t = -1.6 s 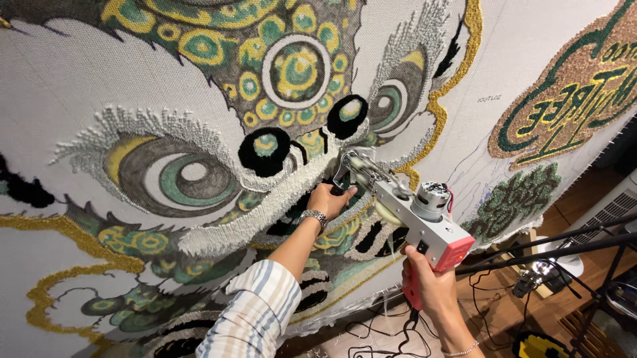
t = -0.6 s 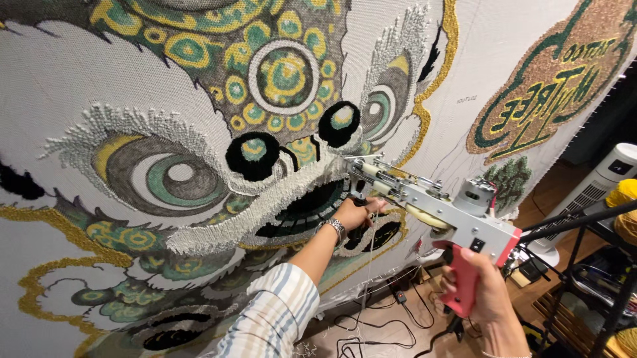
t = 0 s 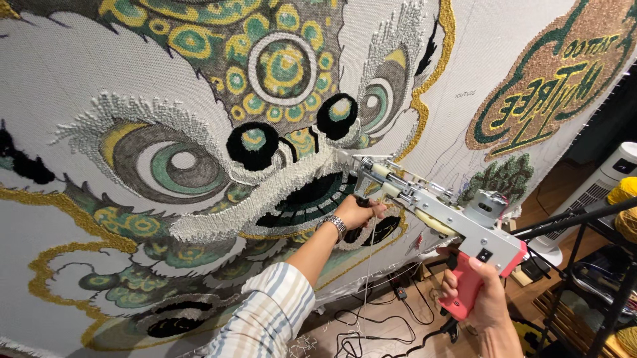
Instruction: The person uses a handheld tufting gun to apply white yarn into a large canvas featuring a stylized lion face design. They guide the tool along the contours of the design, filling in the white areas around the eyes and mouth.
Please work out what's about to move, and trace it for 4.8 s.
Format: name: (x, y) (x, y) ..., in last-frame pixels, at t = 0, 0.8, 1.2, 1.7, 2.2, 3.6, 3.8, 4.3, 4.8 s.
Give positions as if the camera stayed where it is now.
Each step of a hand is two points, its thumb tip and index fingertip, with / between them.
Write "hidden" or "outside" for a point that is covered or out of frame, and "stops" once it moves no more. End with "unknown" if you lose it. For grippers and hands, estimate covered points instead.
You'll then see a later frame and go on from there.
silver and pink tufting gun: (456, 223) (447, 224) (438, 221) (431, 215) (395, 211) (433, 204) (452, 208) (463, 216) (440, 217)
left hand: (385, 206)/(381, 211) (370, 216)/(375, 220) (368, 216)/(369, 222) (367, 210)/(366, 215) (342, 191)/(329, 201) (374, 190)/(366, 184) (384, 196)/(385, 201) (387, 201)/(388, 204) (375, 216)/(373, 221)
right hand: (475, 261)/(446, 254) (466, 260)/(449, 262) (456, 255)/(428, 252) (443, 246)/(431, 247) (393, 236)/(391, 239) (440, 238)/(431, 235) (468, 242)/(455, 242) (481, 252)/(461, 254) (459, 252)/(436, 254)

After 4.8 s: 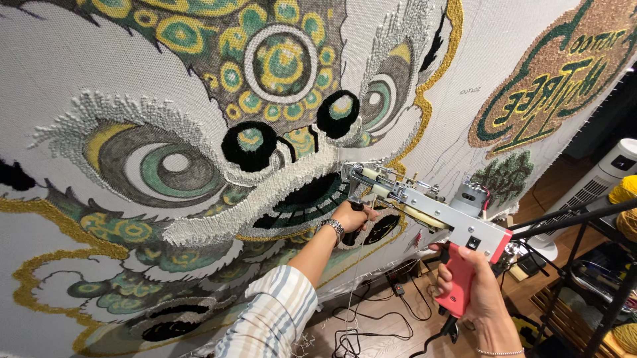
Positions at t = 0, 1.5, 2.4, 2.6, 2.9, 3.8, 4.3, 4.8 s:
silver and pink tufting gun: (444, 214) (399, 205) (410, 202) (433, 201) (460, 205) (446, 212) (442, 208) (409, 206)
left hand: (376, 212)/(375, 217) (345, 181)/(333, 193) (358, 176)/(347, 184) (373, 184)/(367, 177) (390, 193)/(389, 196) (374, 209)/(374, 214) (372, 207)/(368, 212) (356, 187)/(346, 197)
right hand: (464, 250)/(440, 252) (394, 235)/(395, 235) (409, 233)/(407, 231) (437, 237)/(435, 230) (479, 240)/(465, 234) (464, 246)/(454, 255) (459, 243)/(443, 248) (412, 235)/(408, 234)

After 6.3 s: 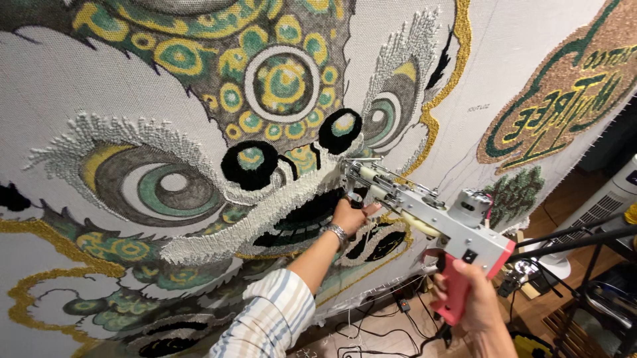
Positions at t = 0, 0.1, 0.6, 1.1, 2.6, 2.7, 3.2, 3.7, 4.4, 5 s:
silver and pink tufting gun: (444, 221) (454, 224) (480, 231) (455, 234) (409, 224) (408, 222) (413, 219) (424, 221) (484, 233) (454, 235)
left hand: (379, 208)/(367, 202) (383, 210)/(372, 200) (397, 214)/(393, 218) (379, 227)/(379, 231) (356, 201)/(350, 209) (354, 200)/(349, 208) (356, 193)/(345, 202) (369, 198)/(364, 196) (402, 218)/(396, 225) (383, 225)/(384, 229)
right hand: (459, 265)/(445, 264) (473, 268)/(452, 265) (506, 280)/(465, 263) (479, 276)/(459, 276) (413, 258)/(409, 255) (412, 256)/(407, 255) (416, 252)/(410, 252) (429, 256)/(423, 250) (513, 280)/(490, 264) (477, 275)/(458, 279)

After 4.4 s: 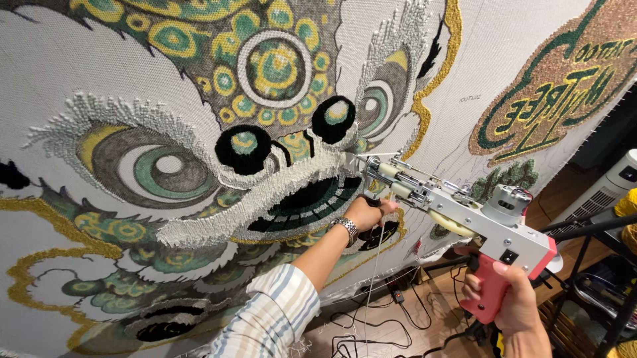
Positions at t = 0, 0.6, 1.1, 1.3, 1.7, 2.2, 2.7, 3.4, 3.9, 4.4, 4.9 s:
silver and pink tufting gun: (474, 220) (446, 222) (438, 217) (431, 215) (404, 215) (401, 211) (401, 211) (402, 208) (404, 208) (404, 207) (414, 208)
left hand: (395, 206)/(390, 213) (377, 213)/(378, 218) (370, 213)/(369, 218) (366, 209)/(363, 213) (355, 196)/(353, 199) (351, 187)/(347, 193) (350, 186)/(344, 193) (349, 183)/(345, 192) (353, 182)/(348, 190) (353, 179)/(349, 187) (362, 187)/(358, 188)
right hand: (499, 264)/(479, 250) (465, 260)/(447, 264) (453, 252)/(425, 250) (444, 248)/(417, 246) (404, 245)/(398, 241) (399, 242)/(392, 242) (403, 240)/(396, 238) (403, 240)/(395, 241) (406, 240)/(398, 237) (405, 240)/(396, 242) (418, 243)/(412, 240)

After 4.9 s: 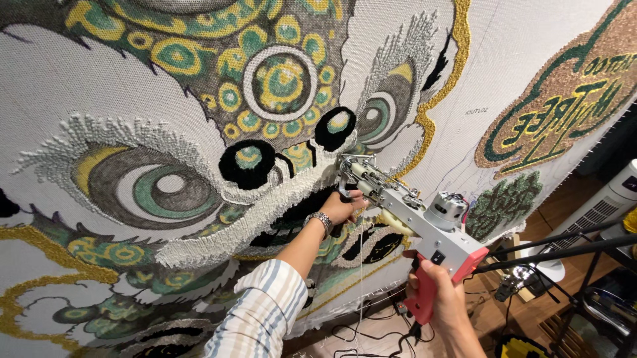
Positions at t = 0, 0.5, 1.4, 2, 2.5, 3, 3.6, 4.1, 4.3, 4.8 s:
silver and pink tufting gun: (421, 225) (470, 232) (454, 233) (447, 229) (429, 227) (401, 231) (402, 229) (403, 228) (405, 227) (411, 229)
left hand: (367, 202)/(361, 202) (393, 215)/(390, 213) (379, 223)/(377, 228) (370, 225)/(369, 228) (369, 211)/(364, 215) (353, 198)/(346, 206) (351, 196)/(342, 203) (352, 193)/(341, 203) (353, 193)/(342, 202) (359, 196)/(347, 203)
right hand: (428, 264)/(420, 259) (497, 277)/(464, 269) (477, 277)/(454, 278) (466, 271)/(446, 270) (439, 267)/(431, 262) (398, 269)/(400, 265) (398, 266)/(397, 261) (402, 264)/(399, 260) (404, 264)/(400, 259) (411, 266)/(407, 260)

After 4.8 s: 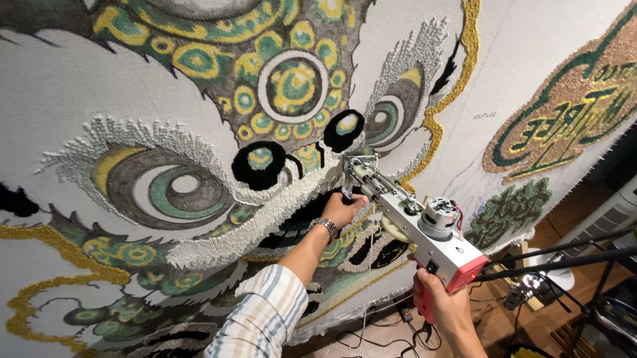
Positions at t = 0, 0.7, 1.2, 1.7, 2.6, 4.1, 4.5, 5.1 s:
silver and pink tufting gun: (421, 235) (496, 242) (474, 247) (465, 245) (416, 239) (418, 234) stops
left hand: (368, 202)/(355, 208) (409, 219)/(406, 223) (396, 235)/(391, 242) (388, 240)/(383, 243) (366, 213)/(363, 217) (363, 201)/(360, 206) stops
right hand: (422, 272)/(418, 266) (525, 293)/(497, 282) (499, 294)/(479, 295) (487, 289)/(462, 288) (418, 277)/(416, 273) (418, 270)/(415, 268) (420, 270)/(416, 268) (425, 272)/(417, 267)

